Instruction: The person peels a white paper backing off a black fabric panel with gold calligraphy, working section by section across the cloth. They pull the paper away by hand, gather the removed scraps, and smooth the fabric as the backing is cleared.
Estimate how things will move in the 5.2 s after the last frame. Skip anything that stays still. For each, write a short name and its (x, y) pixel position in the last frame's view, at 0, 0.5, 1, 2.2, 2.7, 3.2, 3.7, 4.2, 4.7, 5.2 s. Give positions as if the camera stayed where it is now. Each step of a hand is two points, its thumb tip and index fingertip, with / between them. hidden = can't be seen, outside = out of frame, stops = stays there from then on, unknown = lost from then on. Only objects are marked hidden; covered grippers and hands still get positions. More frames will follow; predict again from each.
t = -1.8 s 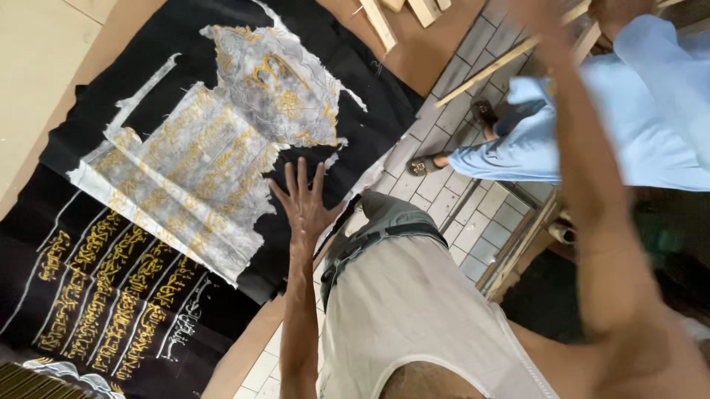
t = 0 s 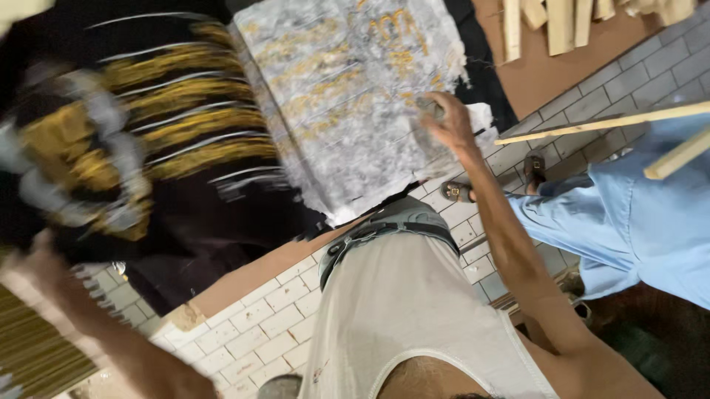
black calligraphy panel with trimmed backing: (166, 127) (150, 171) stops
black calligraphy panel with wide white backing: (349, 89) (330, 98) (328, 92) (323, 74) stops
wad of torn white paper scraps: hidden hidden hidden hidden (442, 4) outside outside (440, 8) (440, 39) (440, 37)
left hand: (48, 216)/(46, 210) (123, 194)/(107, 179) (329, 68)/(315, 28) outside (384, 3)/outside (406, 27)/outside (402, 30)/outside (406, 27)/outside (405, 28)/outside (416, 32)/outside
right hand: (418, 117)/(424, 94) (325, 183)/(309, 154) (360, 76)/(358, 51) outside (444, 2)/outside outside outside (453, 3)/outside (435, 43)/(440, 45) (435, 38)/(440, 33)

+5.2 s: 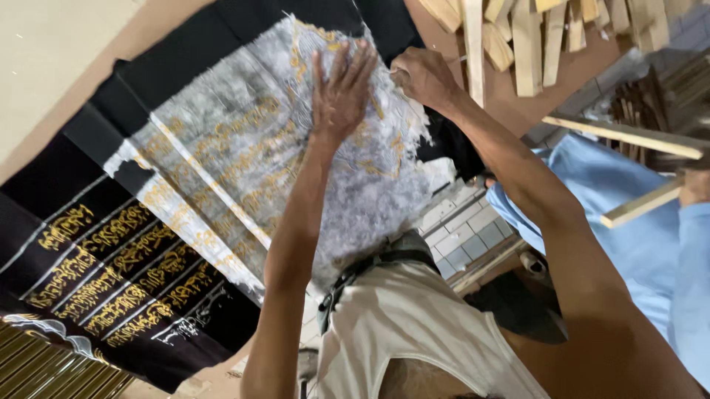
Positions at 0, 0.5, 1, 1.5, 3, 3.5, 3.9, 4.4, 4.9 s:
wad of torn white paper scraps: (397, 75) (420, 118) (434, 166) (420, 125) (405, 181) (410, 134) (414, 131) (467, 126) (421, 170)
left hand: (370, 75)/(374, 41) (385, 97)/(392, 64) (397, 111)/(401, 78) (407, 123)/(410, 90) (399, 183)/(411, 168) (398, 117)/(374, 98) (405, 131)/(375, 92) (405, 143)/(378, 106) (428, 145)/(401, 110)
right hand: (391, 78)/(396, 71) (414, 120)/(421, 101) (430, 155)/(431, 152) (408, 111)/(413, 112) (405, 160)/(396, 148) (404, 122)/(407, 116) (412, 116)/(412, 117) (460, 123)/(462, 119) (414, 177)/(418, 175)

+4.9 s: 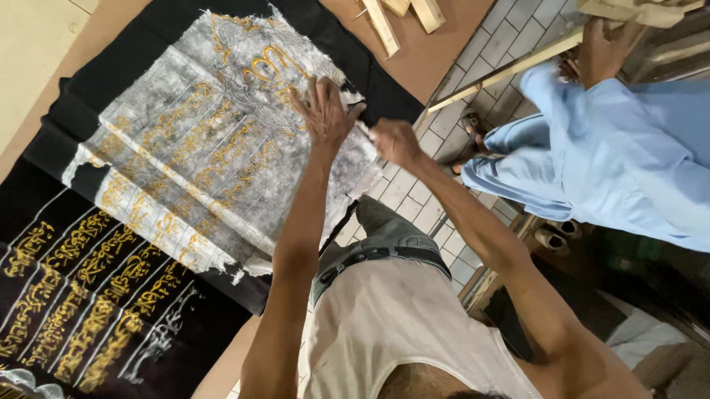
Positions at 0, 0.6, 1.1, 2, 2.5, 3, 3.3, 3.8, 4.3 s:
wad of torn white paper scraps: (372, 133) (375, 148) (341, 165) (311, 185) (350, 147) (351, 147) hidden hidden hidden
left hand: (367, 104)/(333, 77) (328, 128)/(318, 106) (351, 118)/(312, 95) (306, 193)/(309, 172) (316, 181)/(314, 176) (283, 212)/(279, 200) (318, 220)/(313, 210) (251, 243)/(253, 238) (281, 232)/(274, 230)
right hand: (368, 142)/(371, 138) (374, 153)/(376, 135) (341, 170)/(344, 167) (335, 170)/(323, 165) (344, 148)/(339, 148) (342, 151)/(339, 148) (331, 188)/(316, 173) (328, 182)/(324, 170) (305, 213)/(294, 206)

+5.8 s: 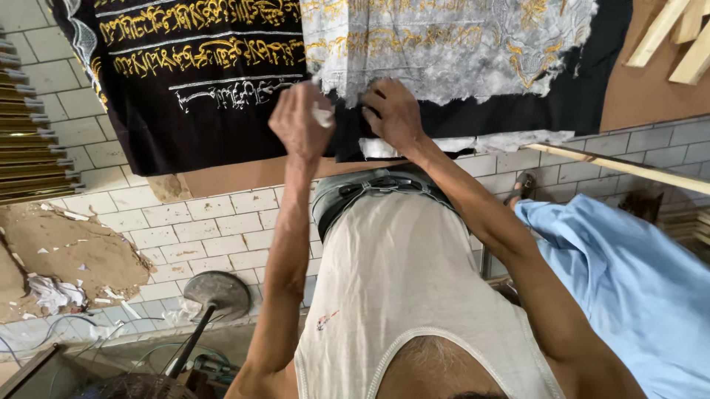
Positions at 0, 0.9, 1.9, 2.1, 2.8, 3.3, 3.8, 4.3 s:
wad of torn white paper scraps: hidden (435, 95) (480, 77) (437, 94) (455, 67) (490, 44) (484, 67) (509, 68)
small crumpled white paper scrap: (323, 114) (365, 101) (369, 97) (395, 99) (400, 97) (400, 96) (421, 97) (422, 94)
left hand: (320, 97)/(316, 92) (378, 102)/(365, 83) (372, 103)/(367, 81) (392, 94)/(399, 78) (394, 107)/(408, 72) (397, 107)/(411, 62) (425, 97)/(434, 58) (432, 99)/(440, 59)
right hand: (368, 112)/(367, 96) (424, 91)/(426, 84) (478, 80)/(484, 85) (431, 99)/(443, 87) (452, 68)/(465, 56) (490, 44)/(501, 22) (465, 71)/(490, 54) (518, 63)/(523, 70)

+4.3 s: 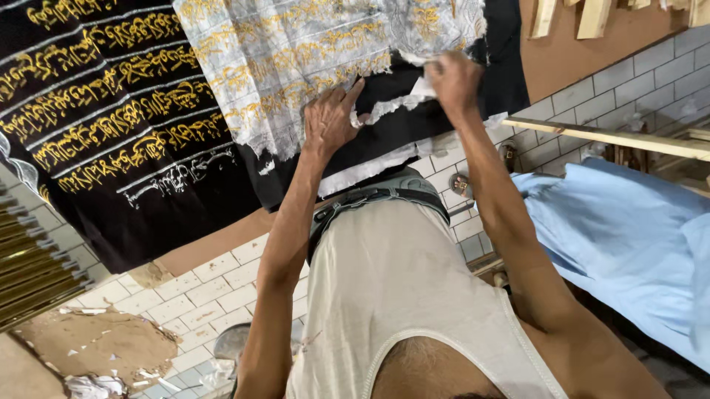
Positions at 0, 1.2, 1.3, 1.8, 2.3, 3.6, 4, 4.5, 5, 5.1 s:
black calligraphy panel with wide white backing: (322, 39) (322, 39) (322, 39) (322, 39) (322, 39) (322, 39) (338, 23) (331, 23) stops
wad of torn white paper scraps: (430, 67) (423, 122) (402, 129) (416, 122) (388, 133) (428, 122) (501, 134) (603, 151) hidden hidden
small crumpled white paper scrap: (356, 116) (353, 130) (353, 130) (358, 131) hidden hidden (312, 98) (289, 36) outside outside
left hand: (367, 117)/(360, 81) (357, 148)/(364, 95) (357, 148)/(362, 95) (361, 146)/(362, 96) (390, 141)/(402, 112) (434, 135)/(433, 109) (317, 96)/(315, 85) (296, 34)/(281, 18) outside outside
right hand: (437, 60)/(443, 65) (432, 98)/(420, 85) (396, 112)/(386, 94) (426, 104)/(424, 103) (401, 127)/(396, 121) (461, 119)/(455, 113) (437, 108)/(445, 75) (399, 10)/outside outside outside

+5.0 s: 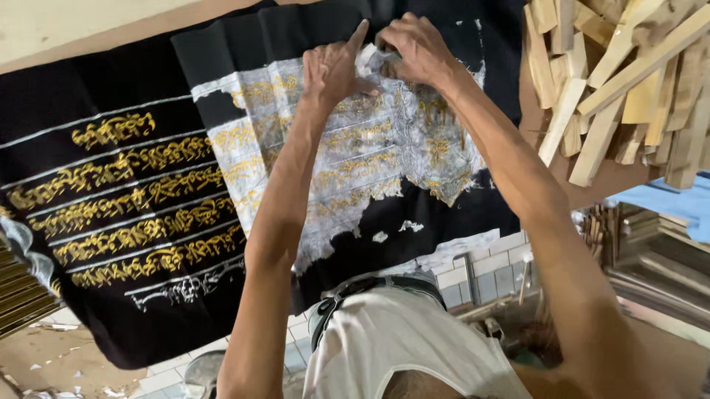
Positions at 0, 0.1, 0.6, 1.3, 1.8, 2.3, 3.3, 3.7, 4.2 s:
small crumpled white paper scrap: (366, 60) (366, 63) (367, 65) (358, 56) (336, 61) (318, 62) (350, 89) stops
bunch of thin white paper shreds: hidden hidden (428, 97) (432, 158) (369, 58) (425, 53) (388, 80) (445, 69) (423, 68)
left hand: (375, 96)/(365, 18) (375, 99)/(364, 22) (371, 99)/(363, 26) (362, 72)/(356, 29) (342, 68)/(338, 35) (329, 62)/(324, 36) (353, 97)/(339, 63) (353, 93)/(339, 65) (350, 101)/(342, 66)
right hand: (382, 67)/(380, 42) (381, 68)/(386, 54) (422, 89)/(426, 90) (411, 142)/(415, 143) (361, 61)/(366, 57) (422, 24)/(411, 12) (381, 81)/(384, 63) (427, 66)/(433, 58) (417, 58)/(422, 54)

